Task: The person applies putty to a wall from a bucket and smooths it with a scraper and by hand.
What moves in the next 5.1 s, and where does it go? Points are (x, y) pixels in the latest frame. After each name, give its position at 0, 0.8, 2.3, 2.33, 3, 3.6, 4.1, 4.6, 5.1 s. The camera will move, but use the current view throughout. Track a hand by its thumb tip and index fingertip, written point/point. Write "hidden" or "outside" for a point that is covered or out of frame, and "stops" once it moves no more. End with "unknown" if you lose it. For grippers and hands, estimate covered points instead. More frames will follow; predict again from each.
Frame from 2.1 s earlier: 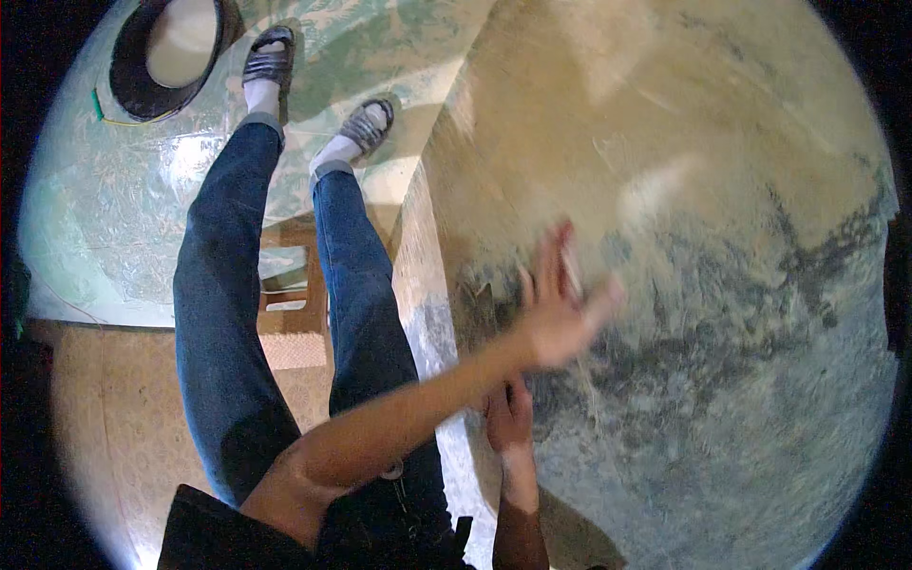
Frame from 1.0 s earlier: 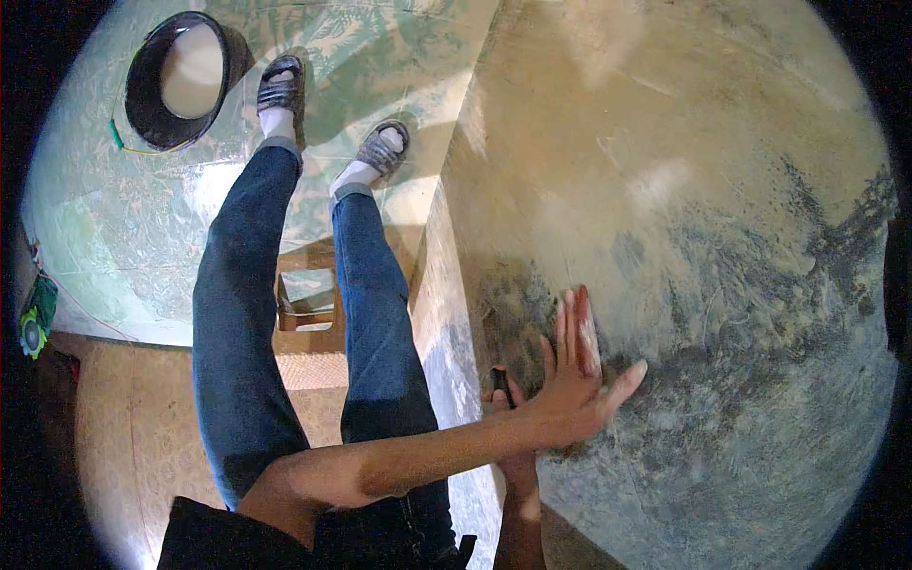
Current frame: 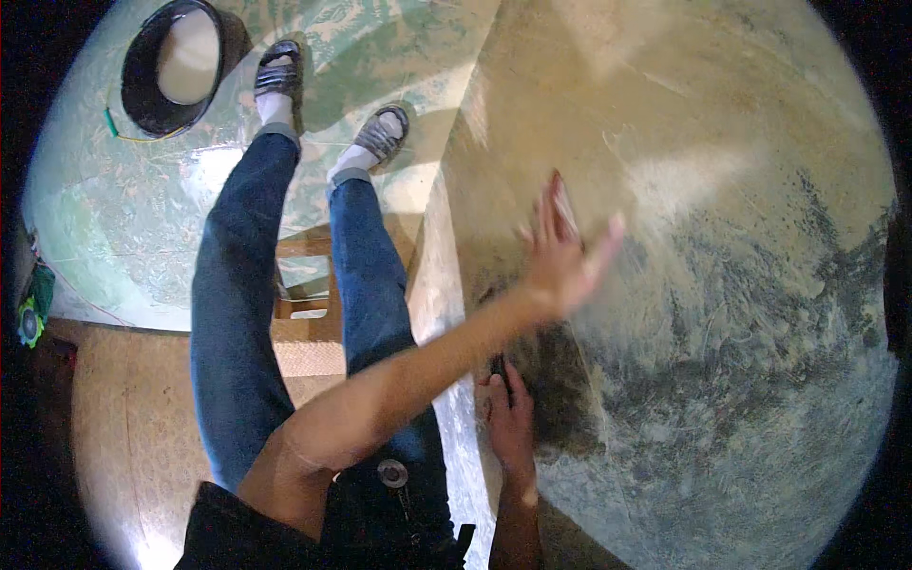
putty scraper with black and orange handle: (497, 356) (514, 370) (514, 344) (522, 361) (522, 357) (536, 358) (525, 353) (527, 365) (536, 373)
putty-smeared reddish sanding pad: (564, 209) (593, 232) (588, 166) (598, 192) (611, 156) (706, 305) (579, 167) (572, 226) (577, 245)
left hand: (634, 259)/(563, 193) (652, 282)/(584, 198) (655, 222)/(581, 151) (660, 241)/(588, 168) (689, 233)/(606, 163) (748, 319)/(680, 213) (648, 207)/(573, 157) (622, 239)/(561, 204) (641, 289)/(579, 237)
right hand: (496, 382)/(499, 363) (502, 387)/(517, 362) (509, 371)/(511, 354) (513, 370)/(516, 351) (522, 389)/(531, 362) (535, 390)/(539, 365) (519, 386)/(526, 359) (524, 394)/(530, 370) (529, 393)/(535, 371)

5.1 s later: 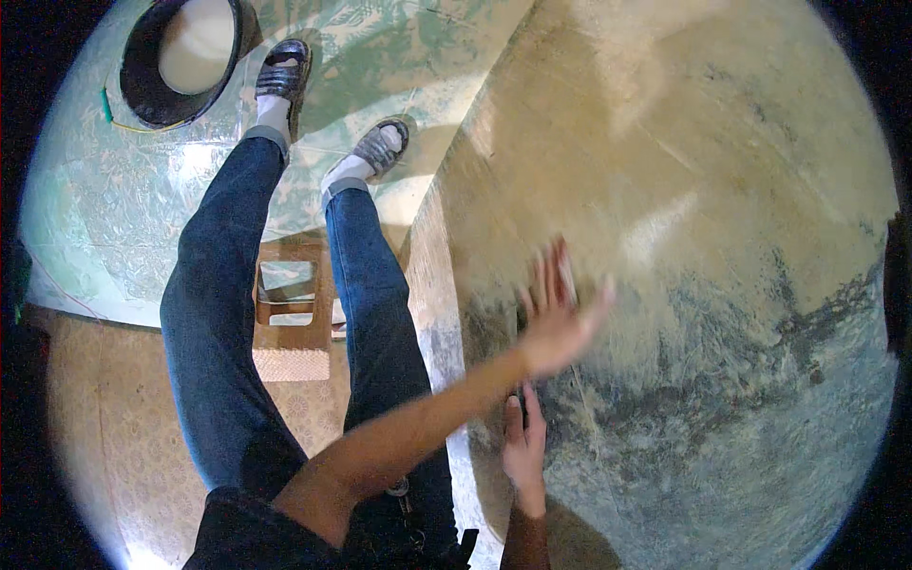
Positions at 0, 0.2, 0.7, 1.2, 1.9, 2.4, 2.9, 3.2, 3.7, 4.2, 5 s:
putty scraper with black and orange handle: (519, 385) (510, 374) (501, 388) (599, 486) (582, 322) (558, 314) (549, 322) (539, 333) (565, 325) (576, 308) (574, 328)
putty-smeared reddish sanding pad: (564, 272) (587, 302) (600, 267) (622, 200) (208, 150) (295, 193) (361, 249) (341, 244) (372, 228) (336, 170) (285, 169)
right hand: (513, 404)/(516, 382) (502, 408)/(507, 388) (496, 421)/(508, 395) (585, 522)/(603, 479) (560, 355)/(579, 330) (534, 345)/(564, 328) (522, 351)/(540, 332) (522, 363)/(531, 341) (535, 352)/(548, 327) (553, 347)/(562, 322) (563, 348)/(557, 326)

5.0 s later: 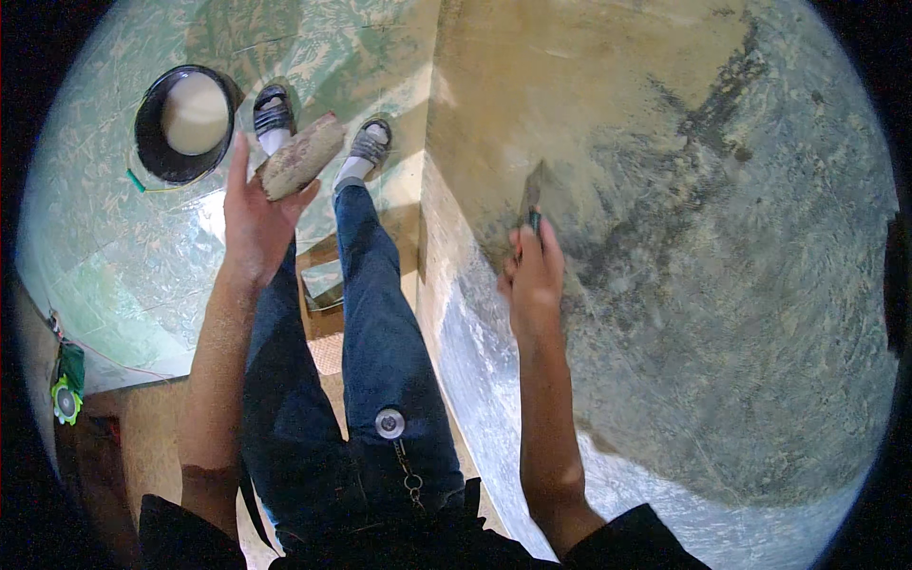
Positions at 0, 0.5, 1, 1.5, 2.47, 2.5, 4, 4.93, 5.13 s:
putty scraper with black and orange handle: (533, 212) (524, 219) (502, 208) (482, 207) (497, 234) (499, 231) (490, 266) (467, 263) (497, 259)
putty-smeared reddish sanding pad: (301, 157) (329, 190) (313, 198) (352, 173) (402, 131) (406, 130) (617, 211) (501, 125) (590, 180)
left hand: (237, 142)/(298, 134) (256, 173)/(334, 167) (244, 185)/(321, 177) (291, 148)/(348, 149) (323, 93)/(417, 106) (326, 90)/(420, 103) (638, 241)/(598, 173) (544, 142)/(512, 115) (625, 188)/(575, 154)
right hand: (527, 228)/(523, 217) (511, 236)/(517, 223) (491, 221)/(496, 211) (500, 226)/(473, 212) (512, 247)/(477, 249) (511, 248)/(478, 243) (488, 282)/(486, 269) (481, 277)/(478, 266) (504, 272)/(502, 257)

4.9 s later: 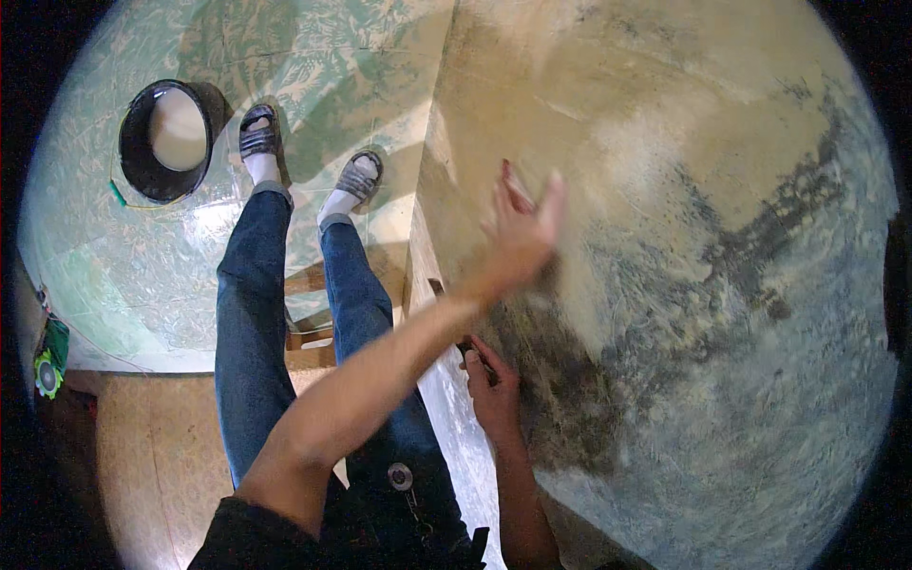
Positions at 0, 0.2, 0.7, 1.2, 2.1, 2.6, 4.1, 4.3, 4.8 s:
putty scraper with black and orange handle: (459, 335) (492, 337) (473, 324) (485, 330) (465, 320) (462, 338) (465, 336) (486, 343) (471, 344)
putty-smeared reddish sanding pad: (519, 190) (607, 280) (533, 211) (596, 289) (541, 220) (579, 293) (540, 254) (576, 296) (563, 266)
left hand: (565, 219)/(535, 178) (645, 299)/(597, 242) (577, 221)/(522, 184) (652, 331)/(589, 252) (584, 224)/(526, 192) (612, 315)/(566, 261) (575, 278)/(529, 227) (615, 324)/(566, 264) (601, 294)/(557, 239)
right hand: (471, 354)/(471, 338) (496, 352)/(498, 334) (481, 363)/(482, 349) (495, 344)/(498, 328) (473, 347)/(473, 326) (466, 354)/(468, 335) (469, 361)/(476, 340) (493, 360)/(497, 340) (484, 337)/(497, 324)

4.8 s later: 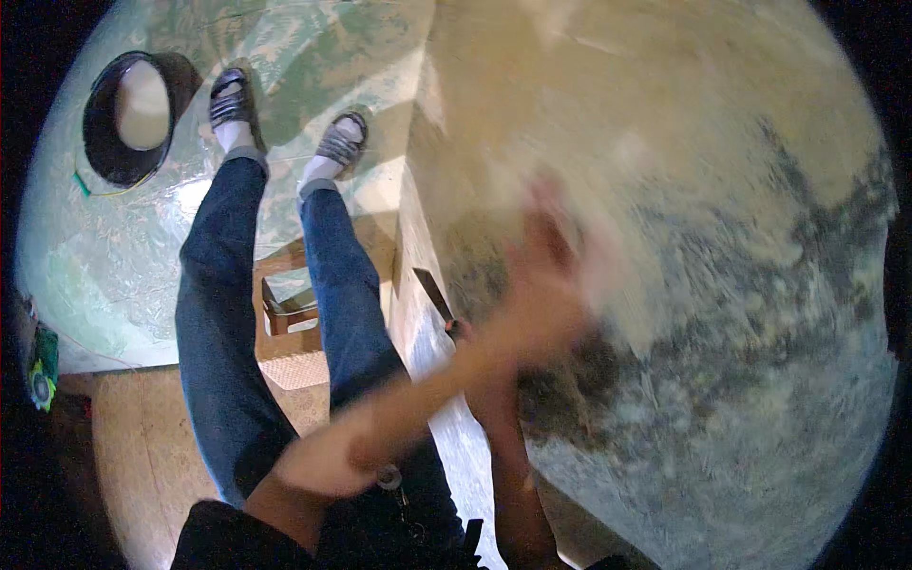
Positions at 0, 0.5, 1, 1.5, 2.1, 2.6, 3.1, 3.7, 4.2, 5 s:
putty scraper with black and orange handle: (449, 322) (467, 325) (479, 346) (466, 338) (460, 333) (475, 313) (470, 247) (147, 92) (149, 114) (131, 129)
putty-smeared reddish sanding pad: (560, 222) (614, 237) (728, 273) (587, 93) (583, 95) (644, 142) outside (136, 126) (153, 105) (141, 110)
left hand: (615, 257)/(547, 189) (655, 281)/(582, 193) (776, 346)/(710, 200) (679, 130)/(572, 62) (660, 104)/(545, 58) (717, 150)/(588, 96) outside (116, 110)/(144, 108) (144, 94)/(163, 86) (125, 96)/(151, 84)
right hand: (463, 314)/(477, 296) (468, 353)/(476, 333) (480, 377)/(480, 349) (476, 360)/(475, 340) (477, 358)/(474, 336) (490, 345)/(488, 323) (487, 275)/(483, 252) (154, 113)/(161, 103) (146, 128)/(162, 118) (130, 143)/(144, 134)

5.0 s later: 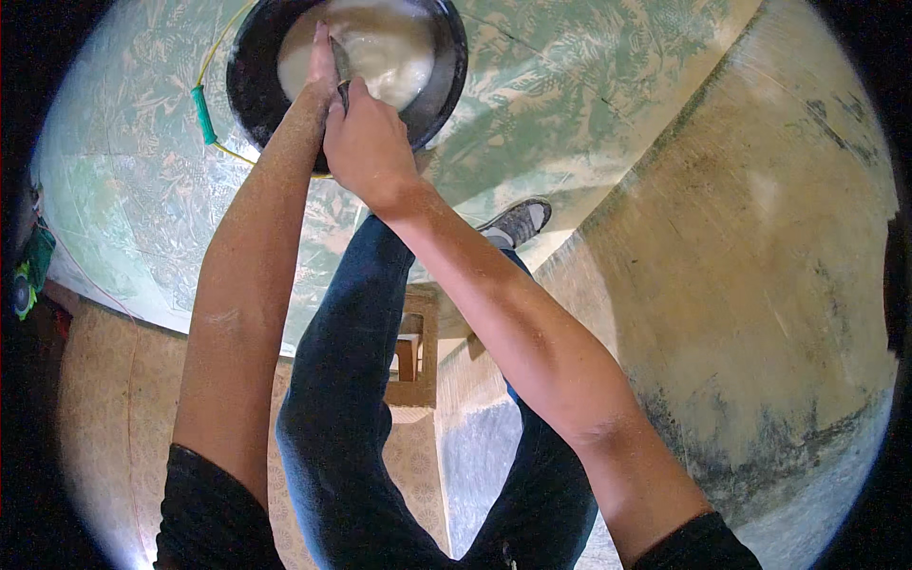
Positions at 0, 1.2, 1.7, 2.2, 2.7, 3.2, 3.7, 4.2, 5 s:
putty scraper with black and orange handle: (343, 83) (413, 99) (646, 279) (630, 369) (645, 377) (669, 377) (678, 378) (683, 376) (674, 392)
putty-smeared reddish sanding pad: (332, 54) (299, 56) (474, 52) (788, 405) (778, 372) (800, 461) (781, 403) (791, 403) (760, 402)
left hand: (323, 19)/(358, 29) (297, 46)/(290, 44) (499, 72)/(484, 40) (790, 437)/(793, 384) (789, 412)/(780, 357) (802, 475)/(808, 419) (802, 423)/(778, 368) (800, 446)/(795, 385) (769, 440)/(770, 389)
right hand: (342, 105)/(356, 103) (420, 144)/(433, 114) (635, 313)/(641, 272) (621, 390)/(626, 367) (640, 400)/(643, 376) (664, 404)/(665, 380) (674, 401)/(672, 378) (682, 402)/(680, 377) (674, 415)/(676, 389)

